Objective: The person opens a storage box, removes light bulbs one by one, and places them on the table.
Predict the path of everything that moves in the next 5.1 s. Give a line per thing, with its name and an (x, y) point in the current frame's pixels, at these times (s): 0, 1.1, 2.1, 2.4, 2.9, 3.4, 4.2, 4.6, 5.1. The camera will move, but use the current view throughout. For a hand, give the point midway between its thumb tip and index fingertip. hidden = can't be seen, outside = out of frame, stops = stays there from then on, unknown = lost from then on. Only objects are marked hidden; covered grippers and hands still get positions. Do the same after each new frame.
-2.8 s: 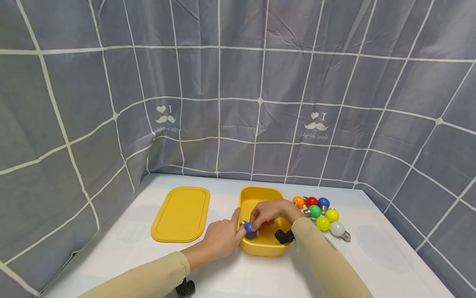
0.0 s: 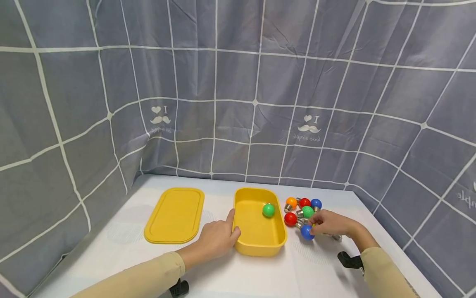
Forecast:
blue light bulb: (306, 232) (295, 236) (295, 236) (295, 236) (295, 236) (295, 236) hidden hidden hidden
green light bulb: (269, 210) (269, 210) (269, 210) (269, 210) (268, 210) (257, 213) (244, 201) stops
right hand: (307, 232) (302, 226) (267, 202) (267, 204) (265, 204) (263, 214) (246, 202) (244, 199) (242, 201)

